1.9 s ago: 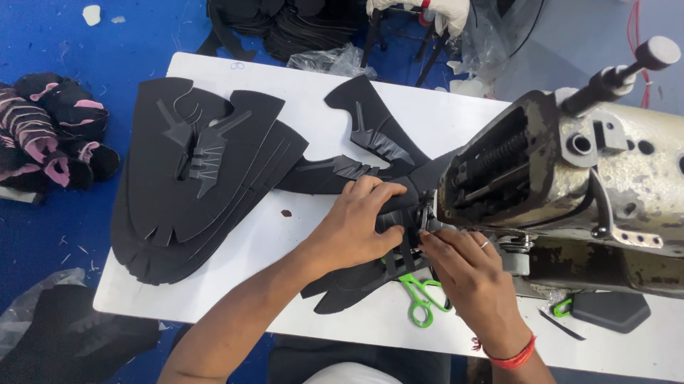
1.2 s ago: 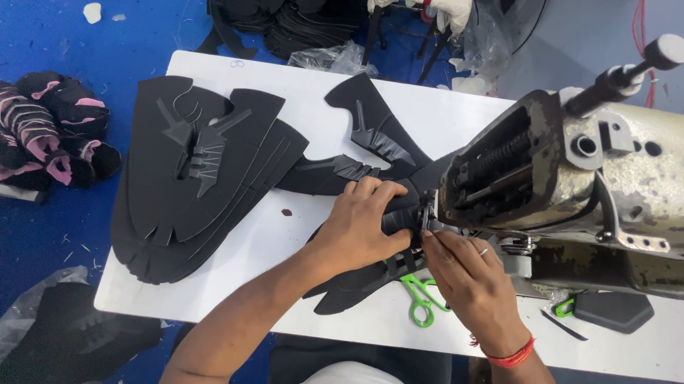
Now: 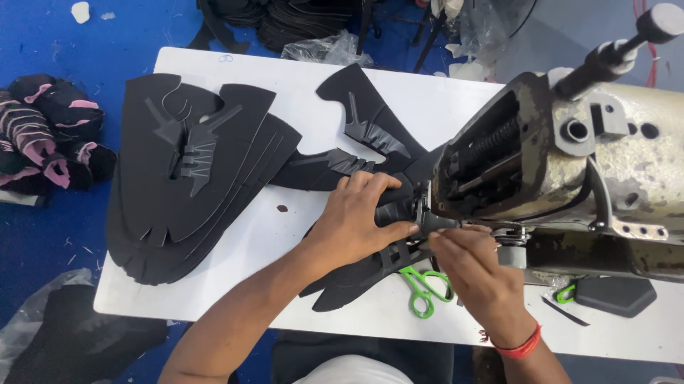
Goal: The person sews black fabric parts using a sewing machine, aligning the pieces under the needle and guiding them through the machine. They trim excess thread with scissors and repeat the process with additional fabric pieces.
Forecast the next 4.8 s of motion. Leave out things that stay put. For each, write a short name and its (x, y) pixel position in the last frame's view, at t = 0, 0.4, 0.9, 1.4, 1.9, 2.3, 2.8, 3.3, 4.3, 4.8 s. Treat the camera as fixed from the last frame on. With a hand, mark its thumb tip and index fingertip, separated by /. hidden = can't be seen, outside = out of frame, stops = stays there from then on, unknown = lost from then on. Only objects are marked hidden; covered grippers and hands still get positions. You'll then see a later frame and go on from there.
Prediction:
black shoe upper with grey trim and tongue strap: (400, 230) (401, 232) (403, 227) (399, 225) (400, 221) (400, 222) (416, 216) (424, 225) (413, 216) (411, 213)
green-handled scissors: (419, 287) (419, 287) (419, 287) (419, 287) (419, 287) (419, 287) (419, 287) (420, 296) (421, 306) (422, 307)
left hand: (413, 233)/(395, 187) (410, 236)/(395, 185) (411, 235)/(396, 186) (410, 232)/(395, 181) (405, 227)/(395, 174) (408, 223)/(396, 170) (394, 213)/(389, 193) (403, 226)/(397, 219) (401, 218)/(397, 214) (403, 217)/(394, 226)
right hand: (435, 250)/(433, 236) (438, 252)/(428, 234) (431, 249)/(432, 230) (435, 238)/(436, 222) (436, 232)/(439, 221) (437, 232)/(443, 218) (433, 287)/(436, 272) (480, 255)/(486, 251) (430, 305)/(435, 292) (423, 309)/(430, 293)

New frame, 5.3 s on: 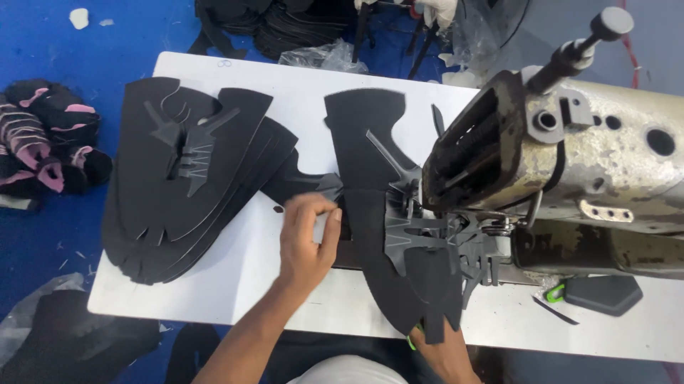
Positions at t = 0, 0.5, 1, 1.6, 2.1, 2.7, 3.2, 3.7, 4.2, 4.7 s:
black shoe upper with grey trim: (315, 183) (314, 181) (315, 197) (318, 50) hidden hidden hidden hidden hidden hidden
green-handled scissors: (413, 335) (351, 256) (353, 249) (393, 279) stops
left hand: (347, 215)/(338, 208) (324, 215)/(323, 203) (335, 229)/(333, 228) (376, 148)/(394, 128) (407, 229)/(396, 195) (391, 215)/(380, 174) (403, 187)/(422, 168) (405, 184)/(424, 157) (381, 220)/(357, 174) (397, 212)/(397, 173)
right hand: (409, 328)/(422, 308) (340, 293)/(357, 281) (351, 288)/(360, 271) (436, 314)/(438, 294) (493, 264)/(486, 240) (461, 246)/(417, 213) (435, 256)/(414, 220) (435, 248)/(413, 217) (438, 230)/(437, 225) (427, 246)/(422, 236)

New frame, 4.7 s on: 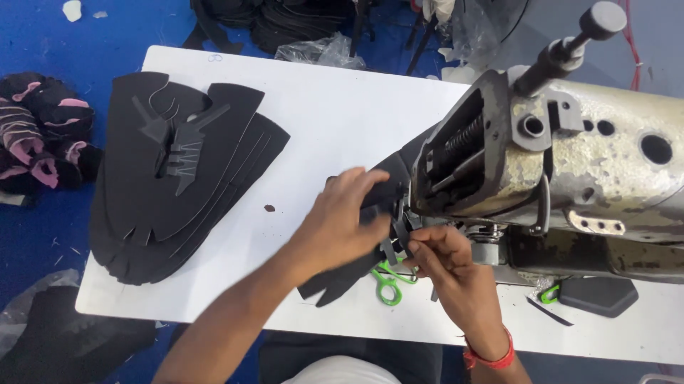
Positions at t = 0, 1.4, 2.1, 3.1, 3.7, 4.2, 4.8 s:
left hand: (388, 213)/(389, 173) (382, 230)/(390, 192) (385, 231)/(387, 194) (394, 233)/(390, 195) (386, 224)/(390, 194) (394, 234)/(388, 195) (396, 231)/(388, 192)
right hand: (418, 247)/(415, 237) (414, 255)/(399, 226) (405, 245)/(399, 227) (407, 254)/(399, 233) (415, 259)/(398, 229) (407, 245)/(399, 231) (427, 249)/(403, 236)

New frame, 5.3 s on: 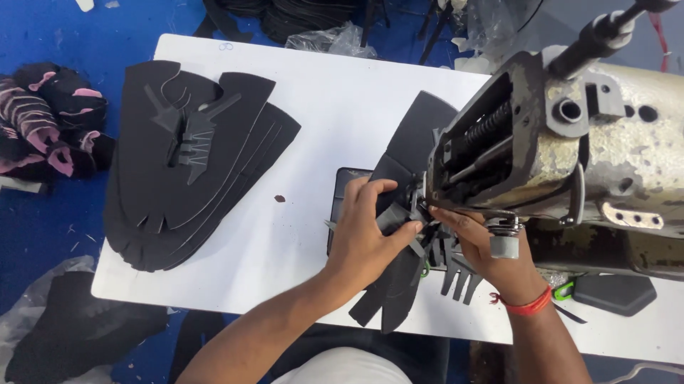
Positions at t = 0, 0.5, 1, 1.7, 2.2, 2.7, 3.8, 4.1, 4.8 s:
black shoe upper with grey trim and tongue strap: (404, 213) (394, 213) (393, 207) (396, 203) (404, 198) (415, 215) (410, 202) (409, 203) (399, 201)
left hand: (416, 229)/(392, 187) (405, 220)/(404, 172) (403, 216)/(416, 171) (401, 214)/(426, 160) (399, 195)/(399, 168) (401, 209)/(405, 197) (398, 199)/(397, 186) (394, 205)/(395, 188) (417, 230)/(419, 227)
right hand: (465, 223)/(434, 207) (443, 231)/(428, 215) (438, 231)/(429, 210) (413, 254)/(415, 231) (429, 273)/(417, 254) (464, 262)/(479, 241) (447, 265)/(460, 238) (453, 263)/(470, 236) (533, 205)/(533, 199)

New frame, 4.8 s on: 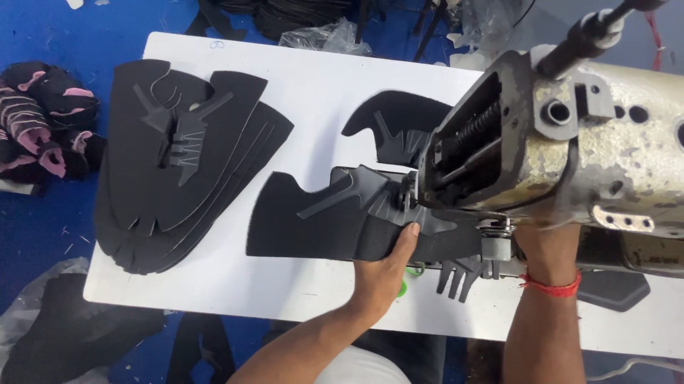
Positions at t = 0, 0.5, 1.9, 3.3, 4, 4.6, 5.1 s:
black shoe upper with grey trim and tongue strap: (398, 203) (407, 205) (416, 215) (398, 221) (392, 223) stops
left hand: (415, 232)/(417, 230) (402, 217)/(401, 205) (402, 231)/(398, 177) (404, 229)/(405, 183) (398, 227)/(407, 182) (391, 226)/(410, 182) (404, 227)/(409, 186)
right hand: (531, 208)/(531, 202) (484, 266)/(492, 258) (454, 264)/(459, 251) (416, 243)/(419, 218) (422, 245)/(414, 219) (425, 244)/(413, 223) (420, 239)/(412, 224)

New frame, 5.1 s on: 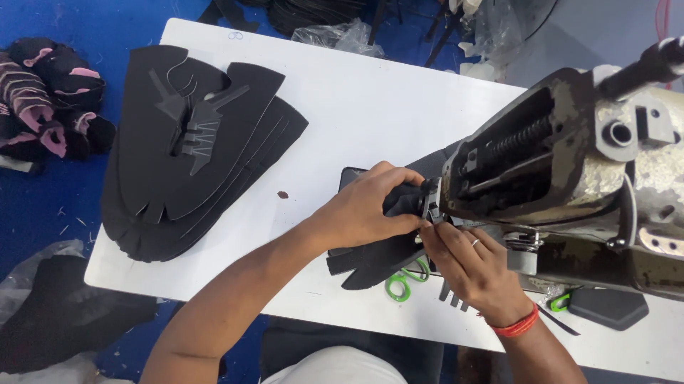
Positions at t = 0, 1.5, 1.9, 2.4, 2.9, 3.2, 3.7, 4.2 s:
black shoe upper with grey trim and tongue strap: (404, 224) (412, 227) (410, 217) (410, 210) (411, 205) (409, 205) (429, 214) (430, 210)
left hand: (416, 226)/(422, 185) (420, 228)/(417, 178) (419, 221)/(428, 174) (415, 223)/(434, 169) (411, 216)/(448, 166) (410, 209)/(445, 160) (417, 214)/(418, 202) (419, 217)/(413, 207)
right hand: (431, 239)/(425, 223) (453, 234)/(447, 212) (450, 234)/(451, 214) (451, 228)/(451, 211) (442, 227)/(447, 212) (407, 284)/(406, 278) (455, 271)/(468, 248) (476, 251)/(492, 231)

